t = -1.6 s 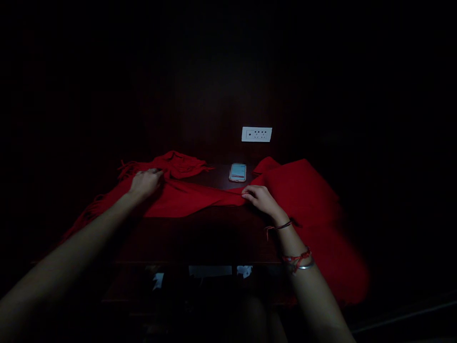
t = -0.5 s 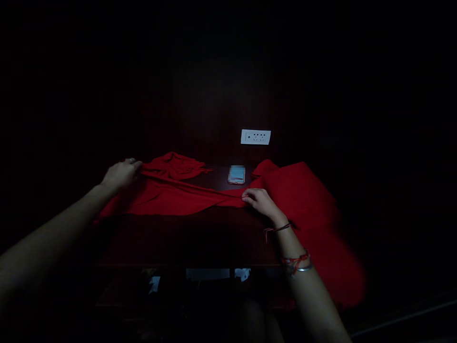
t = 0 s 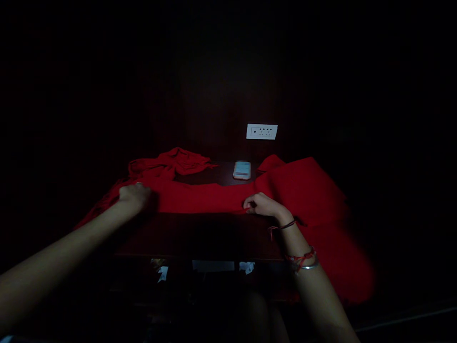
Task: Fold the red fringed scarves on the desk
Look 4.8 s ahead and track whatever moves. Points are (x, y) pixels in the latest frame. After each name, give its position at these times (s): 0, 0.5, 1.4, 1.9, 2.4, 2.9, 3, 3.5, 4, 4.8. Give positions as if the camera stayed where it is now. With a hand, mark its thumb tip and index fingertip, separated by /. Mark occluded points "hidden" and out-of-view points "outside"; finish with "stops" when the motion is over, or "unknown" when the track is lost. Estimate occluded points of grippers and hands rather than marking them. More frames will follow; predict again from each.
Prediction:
right hand: (251, 210)/(246, 211) (248, 193)/(246, 193) (245, 198)/(242, 199) (250, 201)/(247, 202) (216, 208)/(214, 205) (216, 203)/(216, 203) (216, 202)/(215, 200) (215, 203)/(217, 204) (212, 205)/(213, 205) (206, 205)/(208, 204)

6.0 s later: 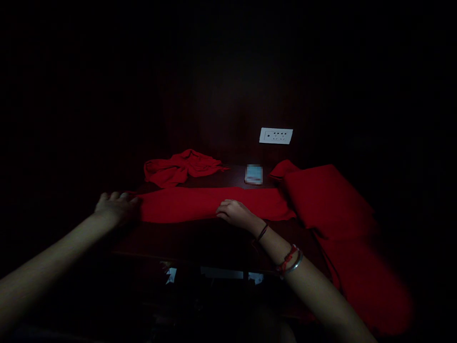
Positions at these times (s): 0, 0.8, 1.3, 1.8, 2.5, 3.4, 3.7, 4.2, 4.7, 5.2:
left hand: (135, 210)/(141, 200) (170, 212)/(185, 207) (240, 222)/(246, 218) (223, 219)/(239, 217) (233, 219)/(238, 209) (234, 229)/(239, 232) (244, 231)/(249, 223) (240, 230)/(239, 229) (236, 212)/(233, 196) unknown
right hand: (217, 216)/(218, 216) (268, 226)/(265, 225) (267, 224)/(262, 219) (266, 226)/(265, 224) (266, 217)/(264, 216) (267, 228)/(266, 228) (267, 225)/(266, 226) (269, 227)/(266, 228) (269, 222)/(268, 224) (242, 198)/(246, 186)

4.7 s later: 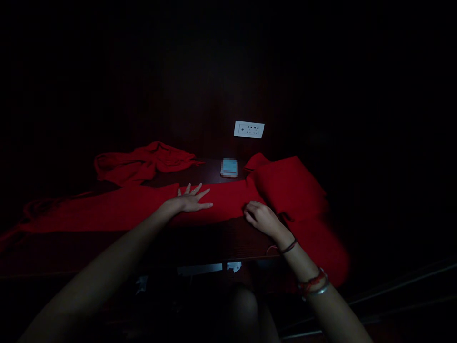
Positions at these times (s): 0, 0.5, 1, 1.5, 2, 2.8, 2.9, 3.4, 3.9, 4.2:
red fringed scarf: (156, 203) (156, 201) (157, 201) (158, 200) (158, 198) (176, 197) (176, 197) (173, 199) (170, 208) (162, 203)
right hand: (245, 212)/(245, 214) (219, 191)/(223, 179) (235, 190)/(239, 183) (222, 200)/(225, 190) (226, 199)/(228, 187) (214, 208)/(210, 208) (211, 209)/(208, 206) (215, 201)/(212, 202) (218, 211)/(213, 208) (228, 222)/(220, 210)

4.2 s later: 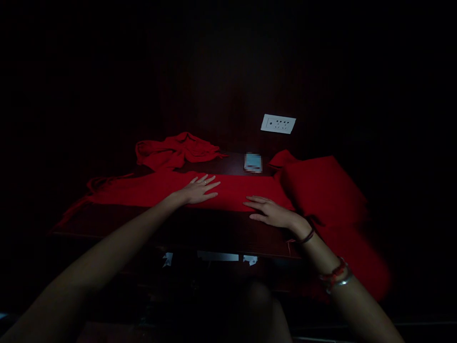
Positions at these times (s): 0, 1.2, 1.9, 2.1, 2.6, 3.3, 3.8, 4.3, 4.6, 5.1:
red fringed scarf: (190, 191) (186, 188) (185, 188) (185, 186) (186, 186) (185, 183) (190, 182) (200, 187) (199, 193) (201, 192)
left hand: (218, 195)/(220, 183) (220, 206)/(226, 189) (214, 195)/(218, 184) (211, 199)/(215, 181) (219, 195)/(223, 194) (208, 205)/(222, 197) (208, 180)/(214, 177) (175, 198)/(191, 198) (211, 179)/(213, 177) (219, 175)/(218, 173)
right hand: (251, 216)/(243, 203) (250, 213)/(247, 212) (229, 215)/(221, 202) (230, 220)/(221, 206) (233, 216)/(225, 202) (240, 205)/(235, 203) (241, 181)/(238, 180) (243, 204)/(238, 205) (238, 200)/(235, 199) (233, 193)/(232, 179)

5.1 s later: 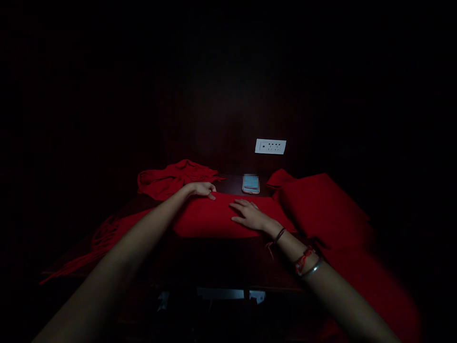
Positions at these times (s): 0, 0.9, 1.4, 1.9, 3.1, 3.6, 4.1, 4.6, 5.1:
red fringed scarf: (199, 218) (192, 211) (193, 212) (190, 216) (189, 216) (193, 220) stops
left hand: (216, 199)/(216, 197) (179, 188)/(173, 192) (175, 210)/(178, 193) (147, 231)/(157, 210) (201, 236)/(200, 239) (225, 205)/(225, 203) (227, 204)/(228, 193) (218, 204)/(221, 198) (202, 216)/(202, 201)
right hand: (231, 218)/(229, 203) (244, 187)/(246, 188) (236, 221)/(232, 207) (237, 231)/(230, 215) (247, 246)/(245, 244) (246, 233)/(247, 235) (246, 239)/(241, 237) (247, 240)/(240, 237) (240, 224)/(238, 208)

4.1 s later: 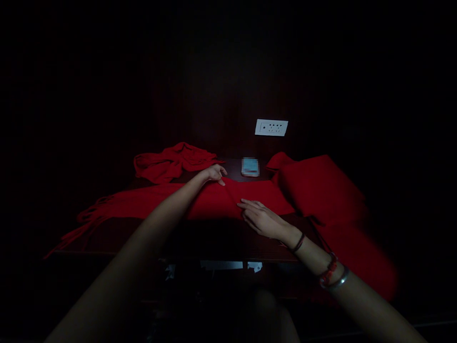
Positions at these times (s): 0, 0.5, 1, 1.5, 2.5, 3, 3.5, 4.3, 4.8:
red fringed scarf: (196, 201) (196, 200) (195, 199) (189, 199) (193, 202) (187, 200) (183, 200) (179, 202) (189, 196)
left hand: (226, 187)/(227, 176) (218, 187)/(220, 181) (203, 197)/(202, 184) (202, 205)/(205, 190) (200, 188)/(203, 183) (168, 192)/(166, 188) (148, 185)/(150, 184) (144, 171)/(145, 167) (141, 210)/(158, 200)
right hand: (246, 218)/(241, 217) (247, 219)/(240, 216) (240, 205)/(238, 190) (246, 201)/(248, 189) (249, 192)/(257, 182) (207, 204)/(207, 191) unknown

